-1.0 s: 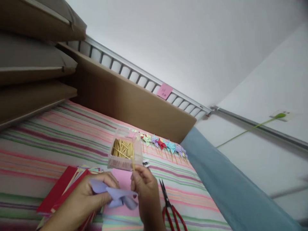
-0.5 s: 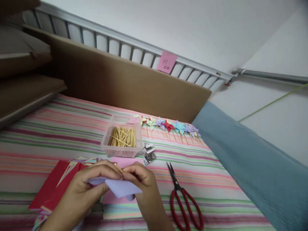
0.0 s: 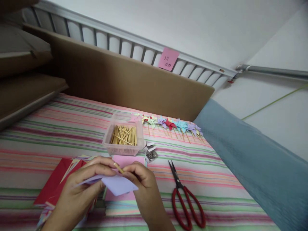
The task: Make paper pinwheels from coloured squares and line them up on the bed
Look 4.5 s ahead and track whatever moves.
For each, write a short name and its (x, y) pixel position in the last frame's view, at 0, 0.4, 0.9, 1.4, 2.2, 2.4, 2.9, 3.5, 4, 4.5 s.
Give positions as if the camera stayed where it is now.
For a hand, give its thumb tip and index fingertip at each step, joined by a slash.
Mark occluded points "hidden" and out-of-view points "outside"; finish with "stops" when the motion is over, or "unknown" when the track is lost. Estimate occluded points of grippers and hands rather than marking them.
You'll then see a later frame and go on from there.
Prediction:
left hand: (110, 176)/(115, 176) (108, 176)/(112, 178) (109, 177)/(113, 178) (109, 177)/(112, 178) (111, 181)/(113, 184) (112, 179)/(113, 184) (110, 179)/(111, 181) stops

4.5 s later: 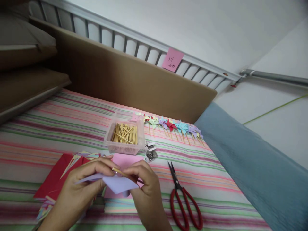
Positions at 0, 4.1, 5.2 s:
lilac paper pinwheel: (114, 184) hidden (149, 119)
wooden stick: (121, 172) hidden (150, 130)

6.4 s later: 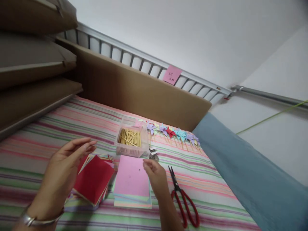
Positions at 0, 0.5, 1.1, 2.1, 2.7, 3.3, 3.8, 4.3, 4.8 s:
red slit paper square: (94, 180) (94, 180) (96, 181) (97, 182) (101, 169) (124, 162) (127, 160) (124, 159) (123, 161)
pale yellow paper square: hidden hidden hidden hidden hidden (125, 165) (128, 167) (123, 170) (117, 174)
pale green paper square: hidden hidden hidden hidden (97, 187) (127, 178) (129, 183) stops
left hand: (91, 141)/(90, 138) (103, 148)/(100, 146) (100, 168)/(102, 167) (100, 168)/(102, 166) (104, 155)/(102, 153) (111, 153)/(110, 155) (114, 158)/(111, 157) (120, 162)/(120, 153) (114, 159)/(115, 156)
right hand: (145, 163)/(142, 160) (123, 183)/(120, 172) (105, 193)/(100, 182) (101, 197)/(96, 187) (117, 173)/(112, 171) (138, 162)/(134, 159) (142, 164)/(139, 159) (139, 163)/(136, 160) (138, 164)/(136, 162)

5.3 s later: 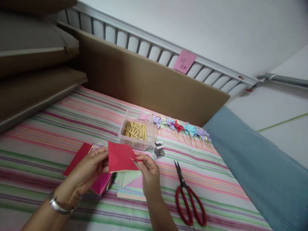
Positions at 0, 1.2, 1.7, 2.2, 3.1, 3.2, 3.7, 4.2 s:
red slit paper square: (122, 158) (129, 161) (130, 161) (130, 161) (132, 164) (131, 165) (132, 171) (131, 173)
pale yellow paper square: (115, 172) hidden (131, 145) (133, 146) (131, 150) hidden hidden hidden
right hand: (138, 162)/(137, 159) (141, 158)/(142, 150) (142, 158)/(143, 150) (142, 158)/(143, 156) (142, 163)/(140, 162) (141, 163)/(140, 162) (141, 165)/(138, 162) (139, 166)/(140, 153)

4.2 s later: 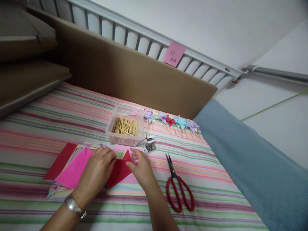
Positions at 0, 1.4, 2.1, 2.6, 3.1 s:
red slit paper square: (120, 170) (119, 168) (119, 170) (147, 150) (156, 151)
pale yellow paper square: hidden (118, 154) (120, 155) (123, 168) (128, 169)
left hand: (115, 157)/(115, 162) (108, 157)/(109, 158) (113, 161)/(114, 164) (113, 171)/(112, 162) (113, 179)/(113, 167)
right hand: (128, 163)/(129, 149) (130, 158)/(128, 158) (127, 161)/(123, 159) (156, 146)/(153, 143) (167, 147)/(163, 143)

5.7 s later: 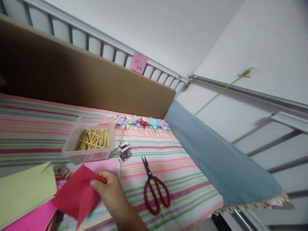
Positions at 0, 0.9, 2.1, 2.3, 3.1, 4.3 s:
red slit paper square: (80, 194) (85, 188) (46, 184) (23, 190) outside (20, 175)
red-handled scissors: (152, 180) (152, 180) (151, 181) (151, 179) (76, 217) (82, 210)
right hand: (91, 182)/(92, 185) (99, 171)/(99, 174) (150, 192)/(150, 183) (151, 190)/(152, 182) outside/(43, 230) outside/(62, 224)

